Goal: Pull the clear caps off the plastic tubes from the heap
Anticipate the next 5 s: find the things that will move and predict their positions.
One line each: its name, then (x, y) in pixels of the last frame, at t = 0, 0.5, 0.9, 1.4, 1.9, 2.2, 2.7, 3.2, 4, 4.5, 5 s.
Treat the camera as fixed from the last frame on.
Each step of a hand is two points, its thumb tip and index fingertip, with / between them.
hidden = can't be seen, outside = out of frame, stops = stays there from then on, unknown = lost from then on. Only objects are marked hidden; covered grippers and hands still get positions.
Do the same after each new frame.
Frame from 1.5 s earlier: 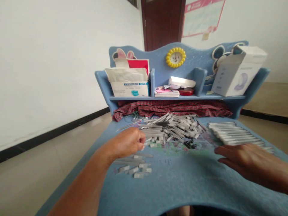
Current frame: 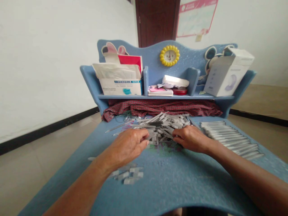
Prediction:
translucent plastic pen tube: hidden (142, 146) hidden hidden hidden (156, 142) (151, 141) (150, 148) (161, 152) (161, 153) (161, 155)
left hand: (147, 143)/(145, 147) (150, 136)/(149, 138) (143, 137)/(142, 141) (141, 137)/(140, 139) (144, 142)/(144, 145) (156, 146)/(155, 150) (156, 137)/(155, 137) (158, 141)/(158, 143) (165, 154)/(165, 157) (165, 156)/(165, 159) (165, 158)/(165, 161)
right hand: (176, 138)/(176, 139) (171, 137)/(174, 138) (182, 130)/(184, 133) (180, 132)/(184, 136) (181, 132)/(185, 137) (174, 139)/(170, 137) (189, 144)/(188, 143) (189, 142)/(188, 147) (176, 148)/(175, 144) (175, 149)/(174, 147) (173, 151)/(173, 149)

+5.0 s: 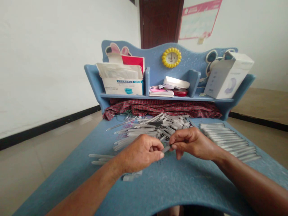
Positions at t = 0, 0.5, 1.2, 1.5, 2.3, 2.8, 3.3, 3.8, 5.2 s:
translucent plastic pen tube: (161, 153) (161, 152) (161, 152) (161, 151) (161, 153) (161, 151) (161, 150) (161, 148) (138, 125)
left hand: (164, 156)/(164, 159) (162, 156)/(162, 158) (161, 155)/(161, 158) (161, 156)/(161, 158) (162, 159)/(160, 158) (161, 157)/(159, 157) (160, 154)/(157, 156) (159, 153)/(157, 158) (142, 123)/(141, 128)
right hand: (172, 150)/(172, 148) (170, 150)/(175, 155) (170, 147)/(172, 151) (170, 146)/(174, 153) (168, 151)/(176, 158) (165, 146)/(175, 157) (166, 141)/(176, 154) (167, 140)/(176, 153) (148, 148)/(149, 146)

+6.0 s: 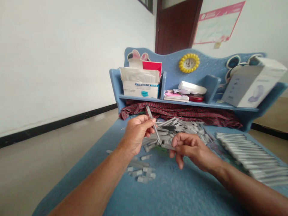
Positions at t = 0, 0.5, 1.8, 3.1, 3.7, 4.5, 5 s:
translucent plastic pen tube: (153, 124) (156, 125) (163, 129) (169, 144) (218, 134) hidden hidden
clear pen cap: (168, 147) (170, 144) (175, 143) (169, 164) hidden hidden hidden
left hand: (157, 120)/(154, 125) (158, 120)/(157, 124) (166, 127)/(164, 130) (177, 133)/(169, 140) (176, 134)/(171, 146) (175, 136)/(169, 145) (158, 145)/(153, 149)
right hand: (174, 150)/(175, 149) (172, 148)/(170, 142) (173, 145)/(173, 141) (174, 152)/(164, 146) (222, 138)/(219, 142) (263, 154)/(259, 156) unknown

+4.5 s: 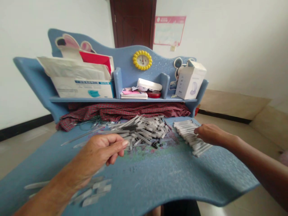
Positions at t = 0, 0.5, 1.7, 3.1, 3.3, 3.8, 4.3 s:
left hand: (128, 142)/(123, 153) (107, 158)/(103, 165) (108, 152)/(109, 151) (102, 143)/(105, 142) (102, 144)/(106, 143) (105, 146)/(111, 144) (107, 149)/(108, 152)

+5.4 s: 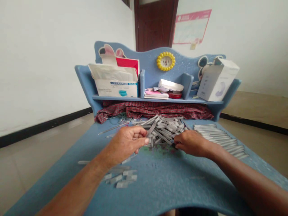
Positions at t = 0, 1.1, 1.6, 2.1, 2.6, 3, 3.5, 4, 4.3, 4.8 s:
translucent plastic pen tube: (148, 136) (156, 149) (155, 154) (154, 157) (158, 158) stops
small black end plug: hidden (168, 133) (168, 133) (167, 137) (171, 146) (172, 146) (171, 146) hidden hidden hidden
left hand: (149, 141)/(148, 142) (159, 155)/(157, 156) (160, 156)/(159, 157) (161, 159)/(160, 161) (158, 164)/(158, 165) (157, 163)/(156, 164) stops
right hand: (178, 144)/(178, 146) (170, 134)/(166, 134) (170, 135)/(166, 134) (169, 139)/(167, 140) (172, 150)/(178, 156) (173, 146)/(177, 155) (172, 148)/(174, 151) (170, 149)/(177, 156) (170, 148)/(177, 155) (170, 148)/(175, 154)

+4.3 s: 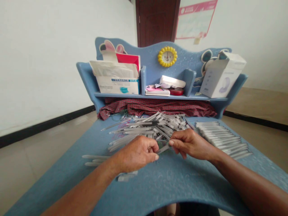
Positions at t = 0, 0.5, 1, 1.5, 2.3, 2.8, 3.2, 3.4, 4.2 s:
translucent plastic pen tube: (158, 152) (159, 152) (159, 152) (158, 149) (135, 123) stops
left hand: (157, 158)/(157, 159) (157, 158)/(157, 159) (156, 157)/(156, 159) (156, 155)/(154, 156) (141, 123)/(140, 129) stops
right hand: (170, 144)/(177, 151) (170, 145)/(175, 150) (168, 149)/(176, 153) (167, 146)/(176, 153) (168, 144)/(172, 150) (163, 136)/(165, 141) (178, 137)/(176, 141) (178, 139)/(176, 142) (169, 140)/(170, 143)

